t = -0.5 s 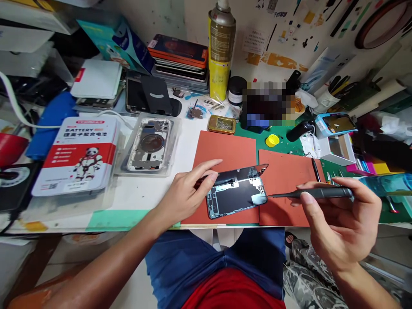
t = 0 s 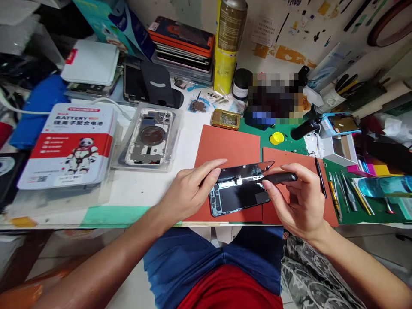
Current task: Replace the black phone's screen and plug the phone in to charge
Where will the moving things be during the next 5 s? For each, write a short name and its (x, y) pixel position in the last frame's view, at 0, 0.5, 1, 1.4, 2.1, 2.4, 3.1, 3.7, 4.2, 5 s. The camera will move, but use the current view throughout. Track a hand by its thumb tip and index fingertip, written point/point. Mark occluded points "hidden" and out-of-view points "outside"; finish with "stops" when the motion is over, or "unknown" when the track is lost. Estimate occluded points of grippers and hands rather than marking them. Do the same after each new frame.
gray precision screwdriver: (274, 179) (269, 176) (261, 177) (259, 175) (260, 176) (258, 174) (260, 172) (285, 176) (280, 181) (277, 180)
left hand: (217, 171)/(225, 161) (217, 171)/(226, 161) (217, 171)/(226, 161) (218, 172)/(227, 161) (218, 176)/(229, 161) (216, 181)/(238, 170) (216, 184)/(236, 182) (228, 192)/(236, 187) (226, 189)/(234, 190) (213, 170)/(220, 174)
right hand: (267, 187)/(281, 168) (262, 183)/(272, 164) (261, 183)/(250, 170) (256, 181)/(252, 175) (255, 181)/(252, 177) (256, 181)/(253, 175) (256, 179)/(251, 167) (284, 170)/(293, 164) (283, 175)/(289, 168) (271, 172)/(265, 174)

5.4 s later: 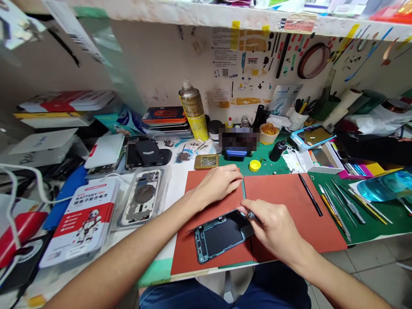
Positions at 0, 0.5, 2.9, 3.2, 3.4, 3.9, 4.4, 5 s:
gray precision screwdriver: (252, 216) (244, 219) (287, 194) (288, 195) (285, 192) (275, 197) (268, 205) (266, 204)
left hand: (241, 180)/(243, 183) (256, 183)/(257, 187) unknown
right hand: (246, 210)/(240, 210) (249, 212)/(240, 208) (339, 197)/(334, 201) (293, 200)/(294, 200) (284, 194)/(291, 200) (266, 208)/(269, 186) (258, 215)/(256, 201) (257, 216)/(253, 199)

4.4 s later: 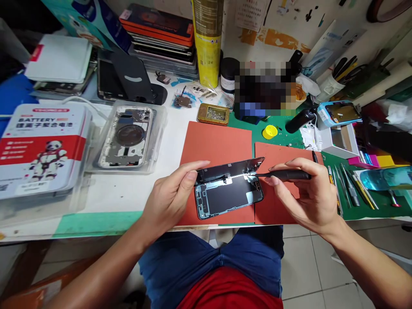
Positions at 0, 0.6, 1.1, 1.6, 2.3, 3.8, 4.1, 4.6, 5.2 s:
gray precision screwdriver: (285, 174) (282, 173) (278, 172) (272, 167) (271, 166) (290, 172) (273, 176) (284, 185) (306, 177)
left hand: (195, 171)/(206, 164) (195, 171)/(207, 165) (196, 172)/(207, 166) (196, 171)/(208, 166) (196, 172)/(208, 165) (200, 182)/(219, 176) (210, 190)/(218, 184) (207, 187)/(212, 189) (203, 187)/(212, 190)
right hand: (275, 182)/(284, 165) (272, 183)/(281, 163) (272, 178)/(274, 163) (265, 170)/(261, 166) (264, 173)/(259, 164) (275, 176)/(286, 160) (269, 174)/(279, 167) (285, 186)/(295, 183) (304, 181)/(302, 177)

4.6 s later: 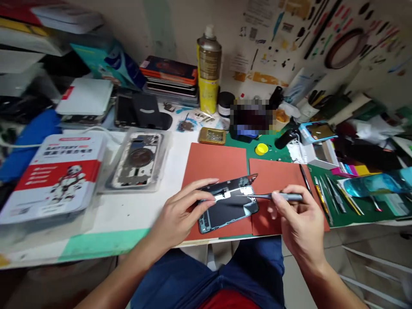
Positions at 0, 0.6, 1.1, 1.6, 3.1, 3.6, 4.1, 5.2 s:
black phone with opened screen: (227, 205) (231, 205) (237, 204) (249, 198) hidden hidden (225, 204) (230, 206)
gray precision screwdriver: (278, 197) (298, 188) (300, 194) stops
silver tweezers: (330, 195) (330, 195) (330, 195) (330, 195) (330, 195) (330, 195) (344, 200) (290, 228)
left hand: (210, 201)/(215, 203) (207, 201)/(215, 203) (209, 169)/(221, 174) (273, 166)/(265, 171) unknown
right hand: (277, 196)/(286, 193) (295, 192)/(293, 189) (263, 178)/(255, 178) (264, 181)/(256, 179) (281, 179)/(270, 175) (336, 201)/(332, 205) (354, 204)/(352, 202) (271, 218)/(268, 210)

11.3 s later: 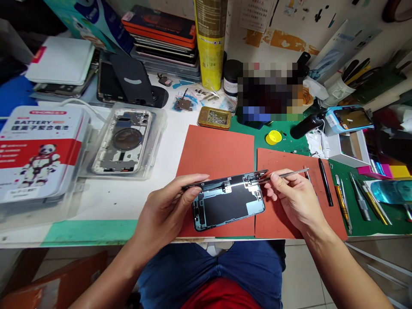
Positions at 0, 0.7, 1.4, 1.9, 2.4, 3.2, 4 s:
silver tweezers: (281, 176) (281, 175) (280, 175) (281, 176) (282, 177) (309, 156) (281, 194)
right hand: (270, 174)/(267, 181) (271, 174)/(268, 181) (270, 174)/(267, 182) (270, 176)/(268, 183) (271, 176)/(269, 184) (301, 144)/(300, 159) (270, 195)/(266, 195)

